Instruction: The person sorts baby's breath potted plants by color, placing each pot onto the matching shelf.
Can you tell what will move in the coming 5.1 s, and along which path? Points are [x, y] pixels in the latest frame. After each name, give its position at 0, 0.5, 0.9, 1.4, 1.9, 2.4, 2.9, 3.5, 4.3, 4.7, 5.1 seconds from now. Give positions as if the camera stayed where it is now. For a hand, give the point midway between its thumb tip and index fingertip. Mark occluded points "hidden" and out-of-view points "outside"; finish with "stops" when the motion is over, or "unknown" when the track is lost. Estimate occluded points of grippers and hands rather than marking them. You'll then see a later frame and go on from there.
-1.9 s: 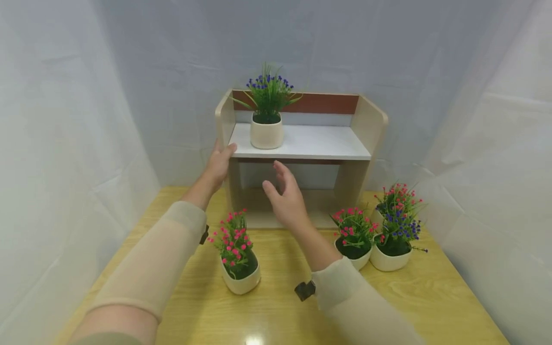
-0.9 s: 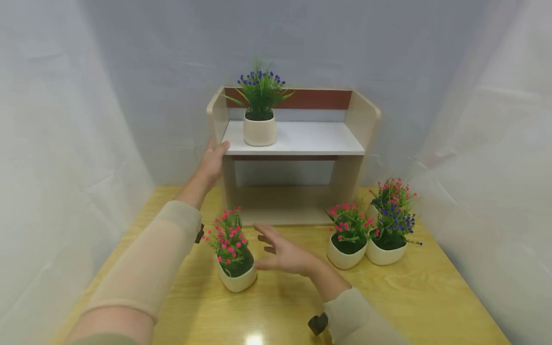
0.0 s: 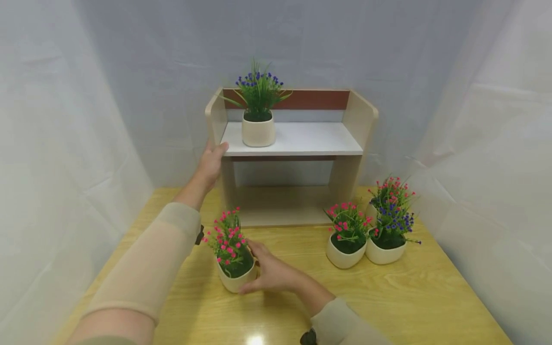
pink flower plant in white pot: [233, 255] [232, 254] [233, 255] [236, 252] [248, 240] [257, 229] [261, 216] [261, 210] [256, 204] [253, 200] [252, 196]
right hand: [236, 259] [234, 259] [233, 259] [236, 257] [248, 245] [256, 235] [255, 223] [257, 216] [251, 212] [248, 208] [249, 204]

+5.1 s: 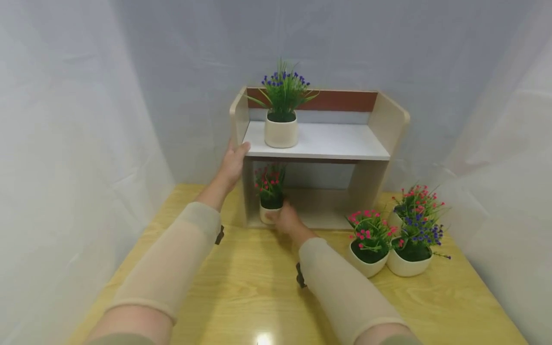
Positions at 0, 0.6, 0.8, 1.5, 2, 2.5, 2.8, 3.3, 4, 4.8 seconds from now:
right hand: [267, 205] [267, 205] [266, 206] [278, 200] [290, 200] [322, 209] [351, 218] [384, 236] [374, 251] [360, 247]

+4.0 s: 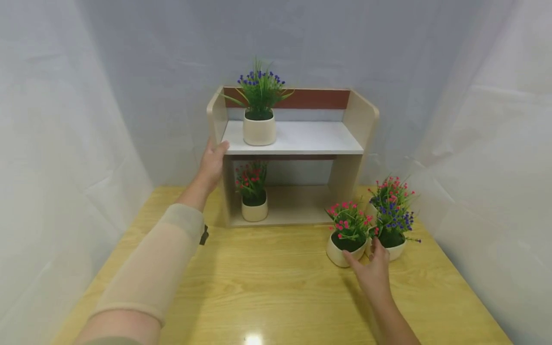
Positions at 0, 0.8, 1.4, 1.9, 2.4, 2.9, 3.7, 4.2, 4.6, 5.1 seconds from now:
pink flower plant in white pot: [348, 236] [348, 235] [345, 235] [337, 231] [327, 219] [312, 214] [304, 208] [303, 205] [300, 200] [296, 195]
right hand: [352, 241] [340, 239] [339, 241] [332, 234] [323, 225] [308, 219] [300, 212] [300, 209] [299, 205] [294, 200]

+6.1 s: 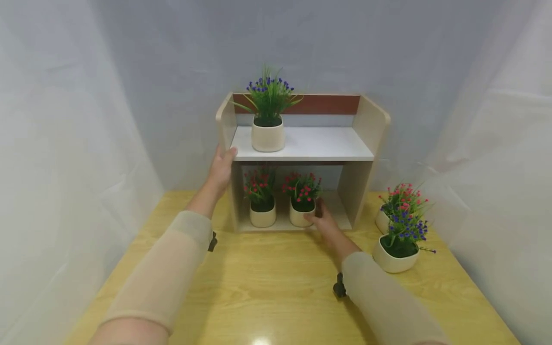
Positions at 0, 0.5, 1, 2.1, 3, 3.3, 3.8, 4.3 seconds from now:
right hand: [304, 205] [307, 210] [319, 213] [386, 229] [408, 247] [397, 248] [392, 247] [387, 248]

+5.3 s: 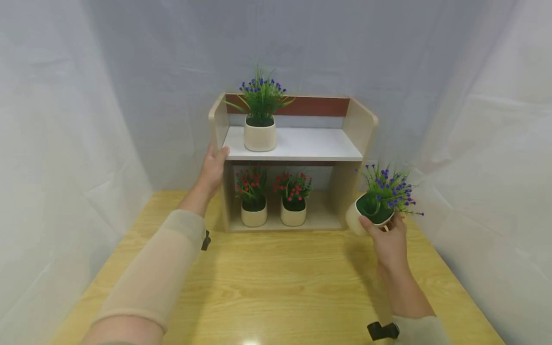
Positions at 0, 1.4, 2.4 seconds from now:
purple flower plant in white pot: [378, 203] [336, 134] [327, 119]
right hand: [361, 207] [332, 141] [324, 128]

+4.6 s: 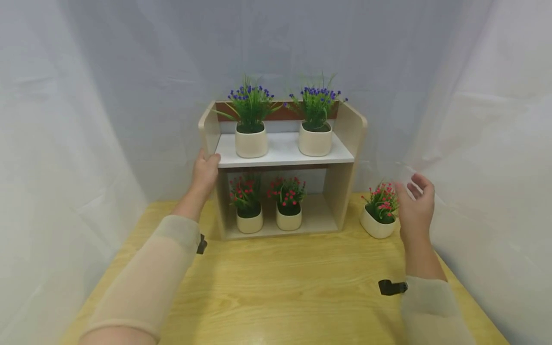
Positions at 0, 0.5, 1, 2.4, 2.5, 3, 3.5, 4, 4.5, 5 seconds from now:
pink flower plant in white pot: [380, 213] [380, 213] [380, 213] [379, 213] [379, 213] [379, 216] [374, 220] [355, 224] [333, 220] [328, 214]
right hand: [395, 177] [406, 201] [388, 214] [373, 220] [374, 221] [374, 223] [366, 229] [349, 231] [329, 228] [322, 221]

